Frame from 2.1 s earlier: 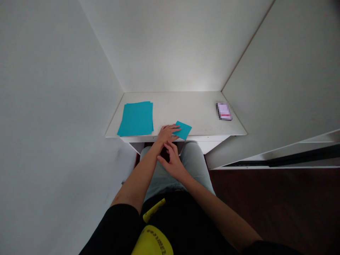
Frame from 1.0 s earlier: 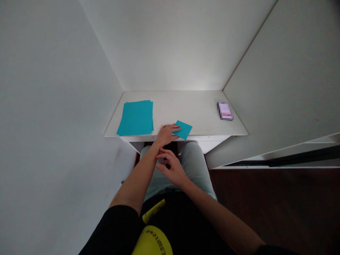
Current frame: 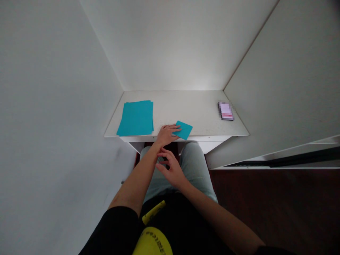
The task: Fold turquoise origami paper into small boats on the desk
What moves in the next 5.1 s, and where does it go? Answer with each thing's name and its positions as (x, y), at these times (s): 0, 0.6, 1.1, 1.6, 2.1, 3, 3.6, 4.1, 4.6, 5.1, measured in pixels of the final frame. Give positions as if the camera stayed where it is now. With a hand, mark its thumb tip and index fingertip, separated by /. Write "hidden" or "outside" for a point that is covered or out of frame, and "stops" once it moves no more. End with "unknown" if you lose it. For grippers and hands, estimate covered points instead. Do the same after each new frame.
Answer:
turquoise origami paper boat: (183, 130) (183, 130) (183, 130) (183, 130) (182, 127) (179, 127) (180, 128) (182, 124) (183, 119) (183, 124)
left hand: (179, 136)/(182, 130) (179, 136)/(182, 130) (178, 136)/(182, 130) (179, 136)/(182, 130) (178, 131)/(179, 129) (170, 126)/(173, 124) (177, 128)/(174, 124) (174, 123)/(173, 126) (183, 128)/(178, 128) (184, 130)/(180, 127)
right hand: (156, 164)/(157, 154) (157, 164)/(158, 152) (157, 161)/(157, 154) (155, 165)/(156, 155) (192, 128)/(193, 124) (187, 123)/(186, 123) (180, 125)/(182, 125) (192, 116)/(187, 119) (183, 123)/(183, 118) (181, 126)/(178, 121)

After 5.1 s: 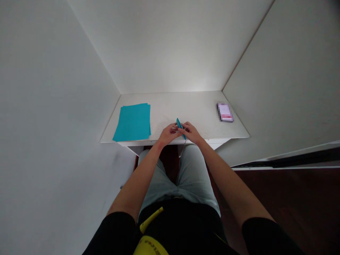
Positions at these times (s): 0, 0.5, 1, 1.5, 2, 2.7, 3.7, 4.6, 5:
left hand: (183, 133)/(178, 130) (182, 133)/(178, 128) (180, 129)/(177, 121) (180, 129)/(178, 120) (174, 127)/(178, 121) (180, 129)/(175, 122) (168, 117)/(169, 121) (170, 118)/(171, 122) (178, 122)/(175, 126)
right hand: (179, 129)/(176, 124) (179, 128)/(177, 123) (183, 125)/(179, 122) (181, 125)/(179, 124) (182, 128)/(178, 121) (182, 128)/(180, 123) (192, 118)/(193, 121) (186, 121)/(187, 128) (187, 120)/(185, 128)

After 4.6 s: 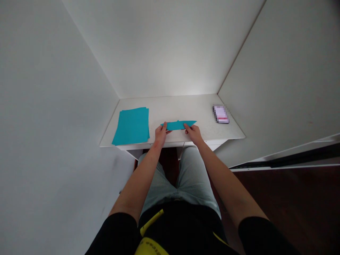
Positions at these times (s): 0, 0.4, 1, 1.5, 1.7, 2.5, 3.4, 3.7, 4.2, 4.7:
turquoise origami paper boat: (178, 125) (178, 124) (173, 125) (171, 126) (170, 127) (205, 110) stops
turquoise paper sheet: (132, 126) (132, 126) (132, 126) (132, 126) (132, 126) (132, 126) (132, 127) (136, 118) (172, 122) (180, 129)
left hand: (168, 121)/(169, 125) (176, 125)/(173, 129) (162, 119)/(162, 124) (160, 119)/(159, 126) (157, 119)/(158, 123) (161, 122)/(160, 122) (142, 143)/(142, 140) (131, 122)/(131, 122) (162, 122)/(164, 121) (183, 143)/(182, 144)
right hand: (184, 124)/(185, 131) (185, 123)/(183, 130) (188, 121)/(186, 128) (181, 128)/(183, 127) (179, 130)/(182, 130) (199, 123)/(202, 118) (195, 125)/(196, 125) (196, 125)/(196, 124) (195, 123)/(196, 123) (198, 123)/(197, 116)

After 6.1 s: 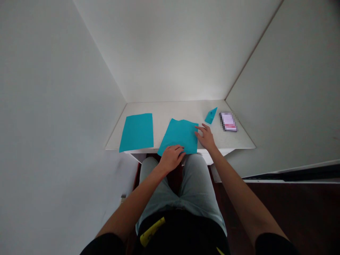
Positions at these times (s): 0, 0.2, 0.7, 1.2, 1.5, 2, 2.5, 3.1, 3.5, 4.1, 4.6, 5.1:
turquoise paper sheet: (180, 137) (181, 137) (183, 139) (186, 133) (187, 131) (186, 133) (185, 135) stops
left hand: (185, 154)/(185, 152) (186, 155)/(186, 154) (188, 157)/(186, 157) (194, 146)/(191, 146) (198, 142)/(198, 137) (181, 138)/(183, 131) (184, 139)/(180, 130) (177, 134)/(175, 125) (179, 139)/(181, 134) (180, 140)/(181, 136) (182, 142)/(181, 134) (183, 149)/(183, 137)
right hand: (194, 131)/(194, 127) (185, 132)/(183, 126) (179, 123)/(178, 120) (208, 144)/(197, 142) (197, 145)/(194, 144) (196, 139)/(202, 125) (188, 137)/(185, 134) (189, 138)/(190, 129) (187, 151)/(190, 135) (193, 147)/(188, 144) (186, 140)/(185, 135) (187, 140)/(191, 130)

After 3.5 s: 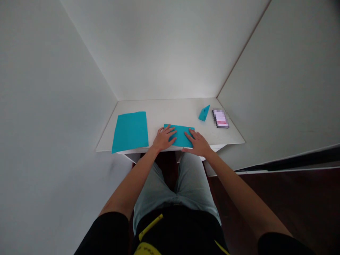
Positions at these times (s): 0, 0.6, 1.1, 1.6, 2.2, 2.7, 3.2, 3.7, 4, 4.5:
left hand: (175, 137)/(176, 131) (176, 137)/(176, 133) (178, 140)/(176, 131) (179, 147)/(179, 134) (175, 147)/(179, 136) (178, 137)/(175, 128) (182, 138)/(182, 134) (176, 141)/(181, 140) (182, 147)/(179, 138) (175, 139)/(176, 136)
right hand: (183, 149)/(185, 132) (188, 144)/(183, 141) (181, 137)/(180, 132) (182, 137)/(186, 128) (187, 135)/(187, 126) (186, 136)/(184, 129) (187, 136)/(184, 131) (187, 136)/(184, 130) (185, 139)/(184, 132) (186, 138)/(185, 134)

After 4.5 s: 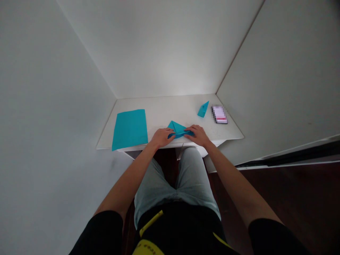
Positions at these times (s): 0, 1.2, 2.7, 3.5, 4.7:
left hand: (175, 136)/(175, 133) (180, 143)/(178, 132) (164, 136)/(160, 130) (162, 134)/(166, 132) (164, 137)/(162, 130)
right hand: (185, 135)/(184, 131) (180, 139)/(178, 131) (187, 132)/(188, 124) (187, 129)/(184, 126) (186, 129)/(184, 126)

